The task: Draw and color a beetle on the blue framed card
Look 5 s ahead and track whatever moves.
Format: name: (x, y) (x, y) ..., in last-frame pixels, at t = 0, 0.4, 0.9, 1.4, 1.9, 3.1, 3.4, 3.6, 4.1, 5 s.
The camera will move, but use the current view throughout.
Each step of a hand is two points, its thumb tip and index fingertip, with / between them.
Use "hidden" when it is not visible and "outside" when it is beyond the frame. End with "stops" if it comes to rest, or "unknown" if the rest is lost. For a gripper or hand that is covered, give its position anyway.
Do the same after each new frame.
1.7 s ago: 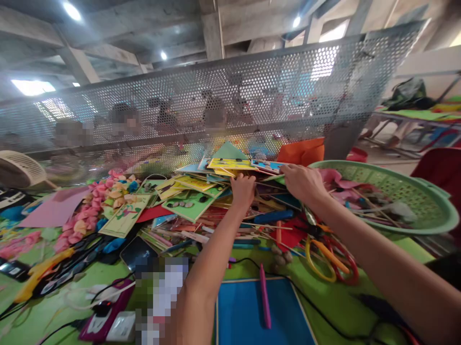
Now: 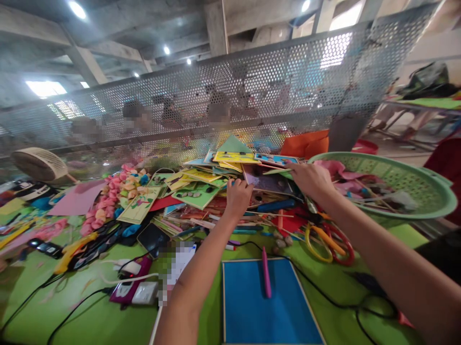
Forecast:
pink pen: (267, 273) (267, 273) (267, 273) (267, 273) (276, 283) (256, 288) (260, 290) (261, 289) (256, 291) (252, 291)
left hand: (254, 194)/(251, 187) (252, 204)/(249, 195) (247, 205)/(249, 194) (242, 301)/(244, 290) outside/(244, 323) outside/(253, 339) outside/(256, 341) outside/(257, 341) outside outside
right hand: (292, 170)/(286, 168) (290, 171)/(285, 171) (287, 187)/(279, 177) (282, 273)/(267, 272) (281, 280)/(271, 279) (257, 283)/(253, 283) (260, 286)/(257, 285) (258, 286)/(260, 287) (250, 286)/(260, 296) (249, 289)/(260, 300)

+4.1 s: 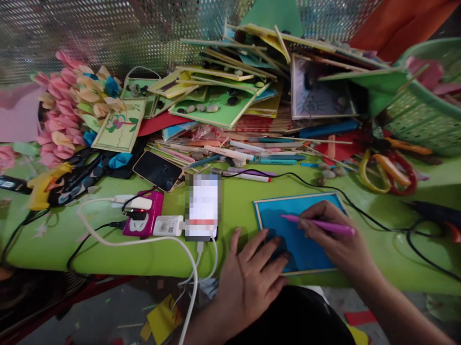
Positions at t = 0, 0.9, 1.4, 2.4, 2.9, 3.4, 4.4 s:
pink pen: (319, 224) (316, 225) (318, 223) (333, 220) hidden hidden (255, 169)
white marker with red end: (251, 176) (251, 176) (251, 176) (251, 176) (251, 176) (251, 176) (304, 227)
left hand: (289, 280)/(289, 258) (287, 279)/(289, 258) (288, 277)/(288, 258) (288, 277)/(288, 257) (288, 272)/(289, 256) (287, 279)/(287, 255) (273, 242)/(270, 215)
right hand: (296, 216)/(304, 224) (294, 219)/(303, 227) (296, 219)/(301, 220) (315, 212)/(319, 222) unknown

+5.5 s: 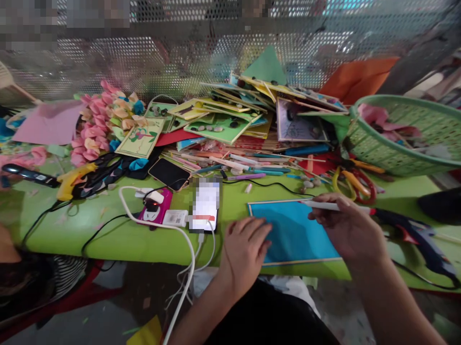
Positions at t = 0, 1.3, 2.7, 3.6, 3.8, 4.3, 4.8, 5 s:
white marker with red end: (335, 207) (298, 216) (297, 219) (297, 222) (298, 222) (299, 215) stops
left hand: (268, 238)/(271, 225) (279, 263)/(282, 252) stops
right hand: (333, 196)/(319, 201) (280, 210)/(288, 219) (280, 213)/(289, 223) (280, 216)/(290, 226) (280, 218)/(288, 226) (283, 209)/(289, 219) stops

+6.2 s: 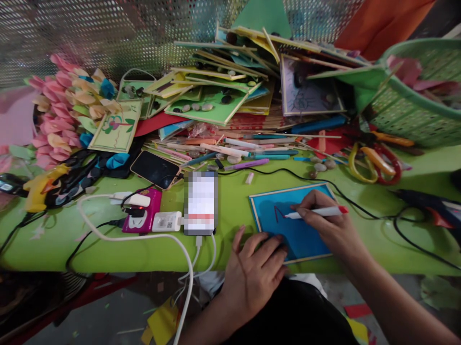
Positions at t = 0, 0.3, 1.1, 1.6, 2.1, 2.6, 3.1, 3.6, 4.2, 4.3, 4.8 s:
right hand: (295, 206)/(304, 216) (295, 206)/(305, 217) (296, 207)/(306, 217) (303, 205)/(300, 205) (289, 206)/(300, 213) (288, 206)/(298, 213) (289, 207)/(299, 213) (290, 207)/(302, 214) stops

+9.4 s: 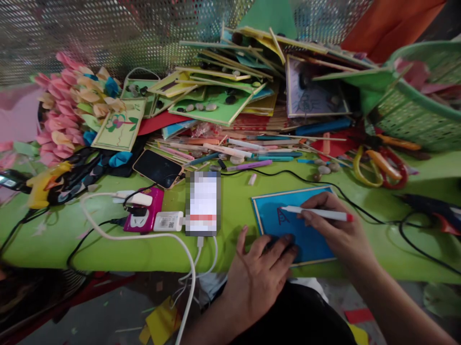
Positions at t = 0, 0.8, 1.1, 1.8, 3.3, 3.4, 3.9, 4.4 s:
right hand: (300, 209)/(304, 212) (291, 210)/(299, 213) (294, 209)/(302, 213) (295, 207)/(302, 213) (300, 210)/(300, 210) (297, 210)/(300, 213) (292, 211)/(300, 214) (290, 211)/(299, 214)

